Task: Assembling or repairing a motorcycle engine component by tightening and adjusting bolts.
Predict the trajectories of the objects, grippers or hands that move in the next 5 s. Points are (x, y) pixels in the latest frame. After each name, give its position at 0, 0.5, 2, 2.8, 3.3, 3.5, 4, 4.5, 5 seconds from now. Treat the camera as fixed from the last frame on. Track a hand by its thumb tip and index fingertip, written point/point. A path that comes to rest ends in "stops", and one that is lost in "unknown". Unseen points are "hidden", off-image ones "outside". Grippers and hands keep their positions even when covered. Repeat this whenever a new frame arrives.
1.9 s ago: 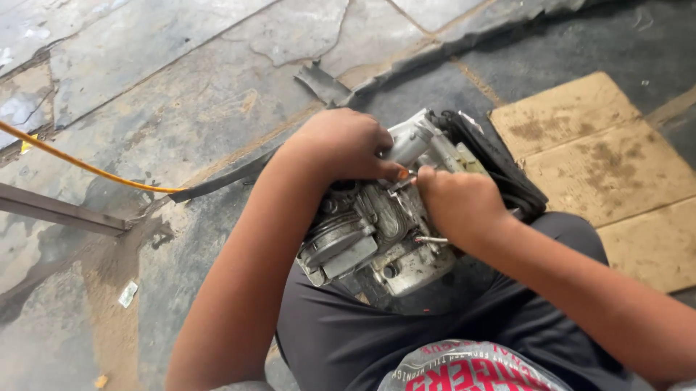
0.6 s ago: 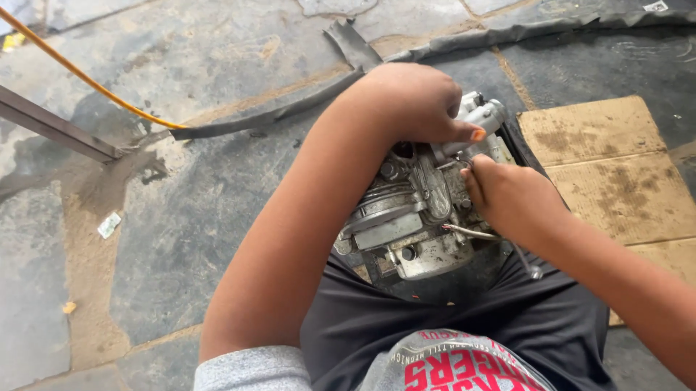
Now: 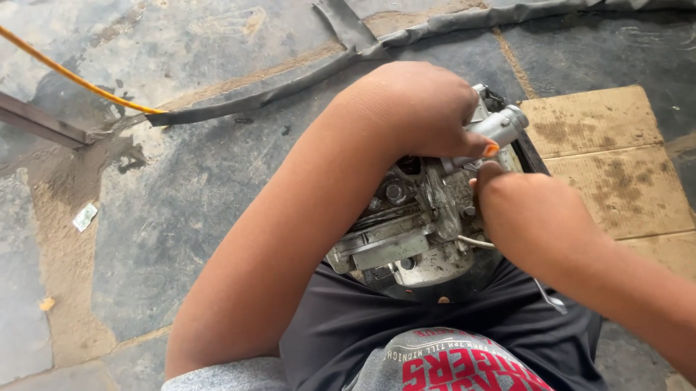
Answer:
silver offset ring wrench: (514, 239) (521, 207) (510, 199) (509, 199) (487, 218) (499, 199) (498, 249) (500, 194) (500, 229)
left hand: (484, 153)/(443, 139) (510, 120)/(472, 95) (545, 74)/(473, 74) (532, 91)/(479, 80) (534, 89)/(485, 79) (532, 95)/(480, 85) (531, 92)/(480, 88) (528, 103)/(468, 88) (537, 94)/(474, 77)
right hand: (493, 196)/(501, 189) (485, 170)/(484, 178) (493, 153)/(484, 191) (506, 145)/(487, 193) (488, 156)/(476, 200) (477, 160)/(477, 197) (512, 181)/(489, 220) (485, 146)/(483, 187) (469, 178)/(476, 189)

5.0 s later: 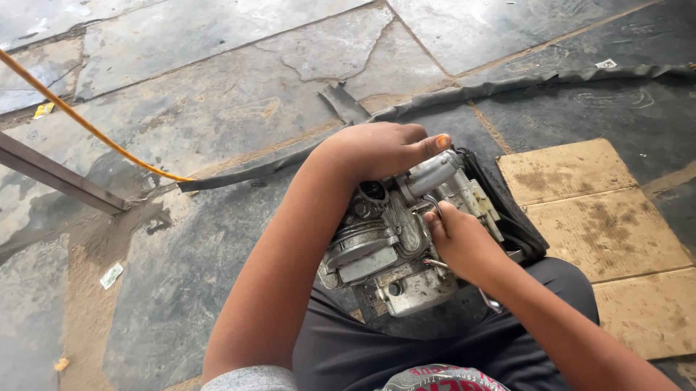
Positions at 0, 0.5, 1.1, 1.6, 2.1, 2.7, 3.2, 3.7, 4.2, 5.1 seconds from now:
silver offset ring wrench: (461, 253) (462, 258) (461, 226) (480, 247) (451, 254) (454, 258) (467, 264) hidden hidden (464, 272)
left hand: (450, 144)/(422, 139) (445, 143)/(416, 138) (446, 144)/(420, 143) (448, 146)/(419, 144) (442, 146)/(418, 143) (450, 179)/(416, 176) (436, 199)/(403, 192) (410, 208)/(394, 193) (419, 212)/(410, 179) (430, 213)/(415, 183)
right hand: (430, 212)/(439, 222) (457, 196)/(450, 230) (438, 195)/(444, 223) (490, 174)/(473, 209) (439, 197)/(441, 230) (437, 194)/(429, 228) (450, 222)/(438, 234) (452, 319)/(449, 312) (505, 288)/(497, 277) (437, 255)/(429, 259)

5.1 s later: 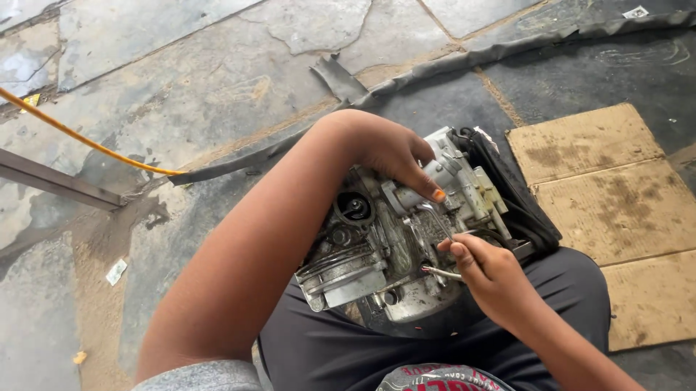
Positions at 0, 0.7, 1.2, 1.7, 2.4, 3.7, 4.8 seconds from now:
silver offset ring wrench: (481, 264) (501, 269) (474, 256) (484, 267) (472, 254) (516, 255) (488, 266)
left hand: (440, 206)/(421, 164) (443, 202)/(427, 159) (440, 202)/(430, 148) (437, 199)/(429, 151) (439, 200)/(425, 146) (438, 202)/(423, 154) (440, 198)/(424, 146)
right hand: (449, 246)/(440, 249) (483, 243)/(462, 239) (455, 253)/(452, 223) (471, 259)/(452, 245) (453, 253)/(450, 217) (486, 240)/(459, 231) (457, 256)/(445, 241)

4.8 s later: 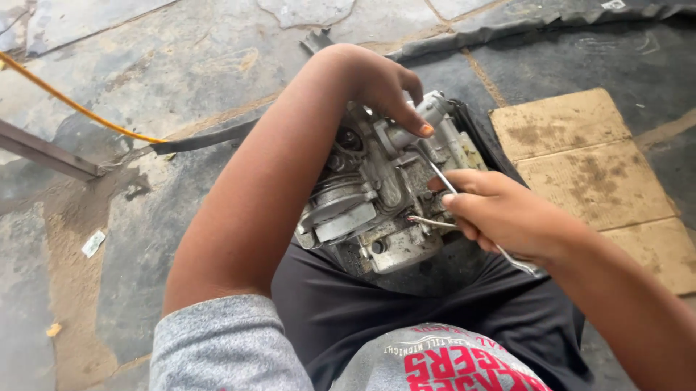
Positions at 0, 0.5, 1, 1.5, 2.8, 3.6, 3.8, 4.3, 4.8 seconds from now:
silver offset ring wrench: (470, 212) (450, 209) (465, 217) (451, 204) (455, 214) (455, 220) (446, 223) (461, 220) (450, 158)
left hand: (429, 144)/(415, 102) (429, 146)/(415, 105) (430, 144)/(413, 105) (434, 147)/(413, 107) (431, 150)/(408, 111) (438, 145)/(407, 125) (438, 147)/(404, 131) (431, 133)/(422, 108) (367, 161)/(351, 127)
right hand: (442, 201)/(431, 192) (444, 206)/(443, 181) (448, 214)/(429, 198) (442, 206)/(440, 177) (441, 221)/(437, 188) (449, 235)/(447, 198) (446, 244)/(436, 206) (493, 190)/(457, 197) (432, 161)/(426, 155)

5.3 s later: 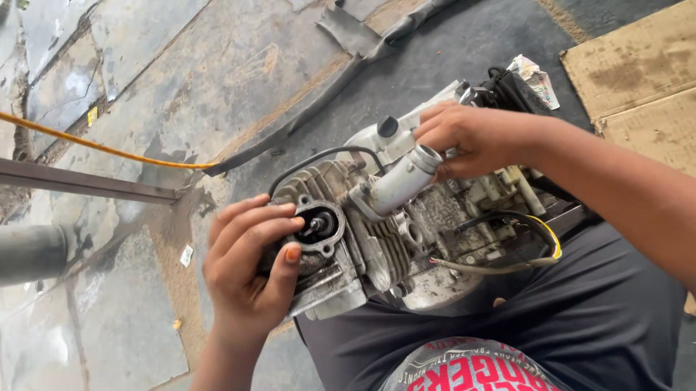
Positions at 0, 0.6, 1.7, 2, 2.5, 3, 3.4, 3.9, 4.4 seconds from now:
silver offset ring wrench: (448, 152) (438, 163) (462, 217) (473, 269) (476, 206) (459, 255) (495, 261) (440, 249) (474, 263)
left hand: (300, 239)/(293, 222) (296, 230)/(293, 216) (287, 238)/(284, 223) (289, 235)/(283, 222) (294, 237)/(284, 216) (297, 239)/(287, 219) (275, 256)/(267, 237) (277, 249)/(276, 234) (271, 251)/(272, 233)
right hand: (430, 186)/(429, 170) (427, 188)/(419, 174) (413, 201)/(446, 219) (414, 240)/(426, 238) (442, 188)/(431, 185) (421, 217)/(427, 212) (445, 247)/(429, 217) (464, 253)/(428, 212) (427, 257)/(419, 228)

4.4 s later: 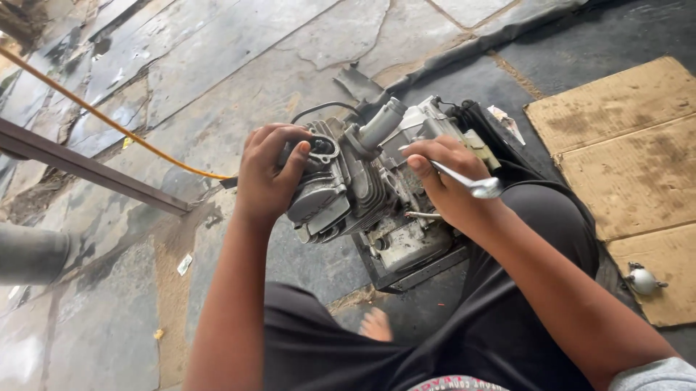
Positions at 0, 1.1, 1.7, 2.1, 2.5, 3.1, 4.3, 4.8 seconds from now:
silver offset ring wrench: (446, 171) (438, 194) (435, 157) (452, 185) (436, 205) (463, 115) (457, 159) (489, 162)
left hand: (305, 145)/(307, 136) (429, 130)/(413, 137) (428, 122)/(413, 131) (427, 119)/(415, 129) (426, 127)/(411, 128) (436, 112)/(415, 131) (436, 102)/(426, 118) (440, 107)/(421, 120)
right hand: (413, 157)/(410, 149) (411, 179)/(423, 169) (395, 145)/(417, 151) (427, 180)/(428, 166) (415, 204)/(416, 181) (423, 96)/(424, 122) (425, 139)/(432, 142) (489, 144)/(465, 156)

